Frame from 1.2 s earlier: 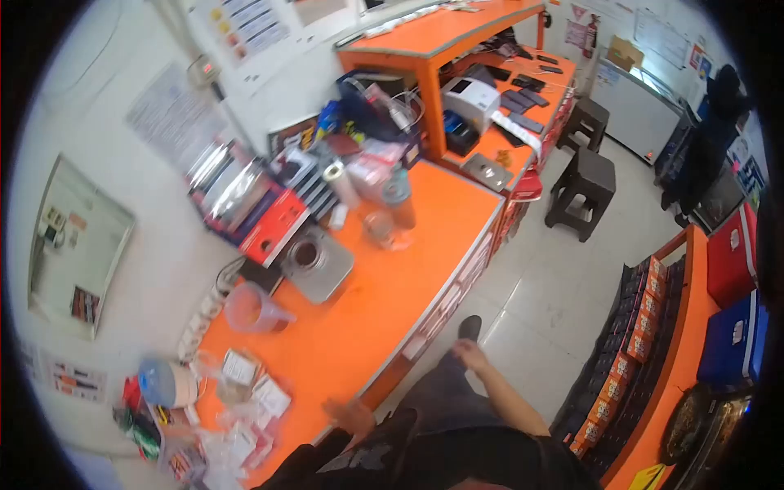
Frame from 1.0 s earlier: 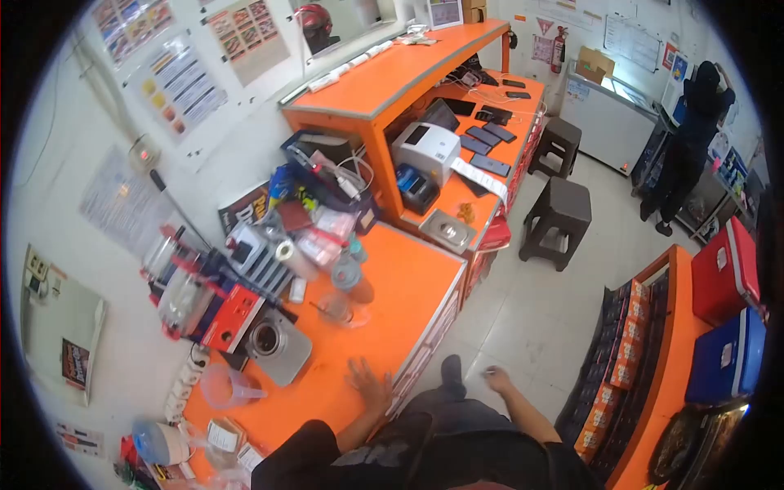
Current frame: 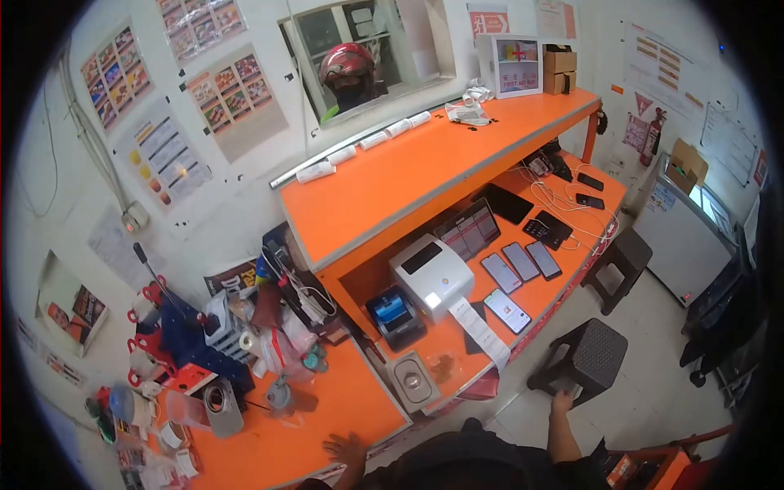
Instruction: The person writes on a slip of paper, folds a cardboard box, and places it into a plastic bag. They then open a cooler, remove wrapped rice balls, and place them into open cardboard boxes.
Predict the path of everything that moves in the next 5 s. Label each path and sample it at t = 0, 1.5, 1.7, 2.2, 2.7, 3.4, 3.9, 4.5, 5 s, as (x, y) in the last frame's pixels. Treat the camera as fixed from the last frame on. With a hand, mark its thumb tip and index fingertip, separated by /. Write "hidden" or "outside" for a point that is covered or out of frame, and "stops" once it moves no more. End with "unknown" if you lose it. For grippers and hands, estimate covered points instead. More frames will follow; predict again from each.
left hand: (352, 435)/(331, 437) (342, 422)/(327, 437) (342, 418)/(327, 434) (341, 419)/(325, 434) (341, 420)/(325, 436) (344, 412)/(326, 423) (346, 412)/(327, 424) (342, 418)/(326, 432) (342, 420)/(326, 434)
right hand: (558, 387)/(559, 388) (367, 177)/(386, 155) unknown

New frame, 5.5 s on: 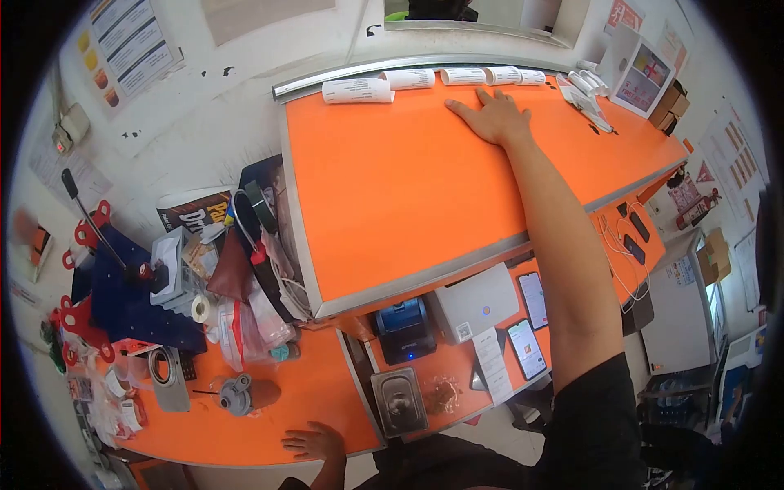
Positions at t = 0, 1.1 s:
right hand: (448, 107)/(482, 90) (466, 111)/(489, 100)

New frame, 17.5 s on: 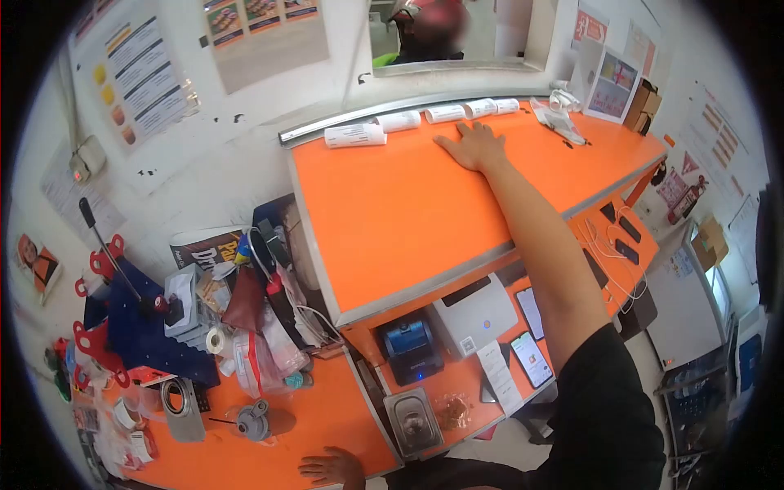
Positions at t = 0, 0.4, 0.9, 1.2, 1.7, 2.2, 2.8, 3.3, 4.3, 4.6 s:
left hand: (323, 448)/(302, 461) (323, 449)/(302, 461) (323, 448)/(303, 462) (323, 448)/(303, 462) (323, 445)/(302, 459) (322, 451)/(300, 463) (323, 457)/(298, 465) outside outside (117, 466)/(112, 459)
right hand: (437, 141)/(461, 124) (434, 140)/(454, 122) (439, 130)/(457, 104) (438, 132)/(453, 106) (437, 131)/(458, 105) (438, 162)/(474, 125) (461, 220)/(461, 192) outside (164, 460)/(171, 453) (167, 454)/(173, 450)

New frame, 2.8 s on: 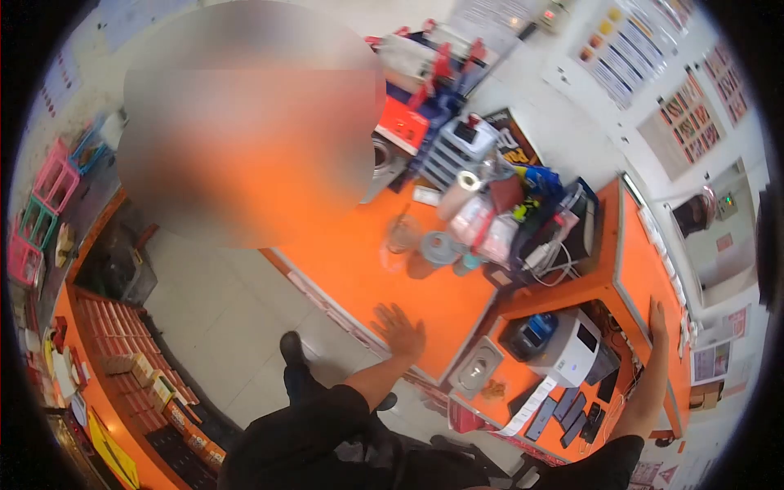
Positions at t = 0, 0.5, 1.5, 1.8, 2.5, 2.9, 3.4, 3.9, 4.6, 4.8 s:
left hand: (420, 320)/(394, 303) (248, 311)/(245, 296) (154, 202)/(154, 204) (199, 114)/(203, 107) (206, 103)/(205, 96) (210, 106)/(209, 105) (211, 106)/(221, 101) (213, 105)/(221, 102) (210, 111)/(217, 101) (209, 112)/(217, 101)
right hand: (643, 310)/(649, 301) (297, 316)/(303, 324) (254, 164)/(273, 170) (263, 165)/(278, 170) (263, 162)/(277, 168) (259, 166)/(267, 173) (208, 110)/(216, 124) (207, 117)/(217, 125) stops

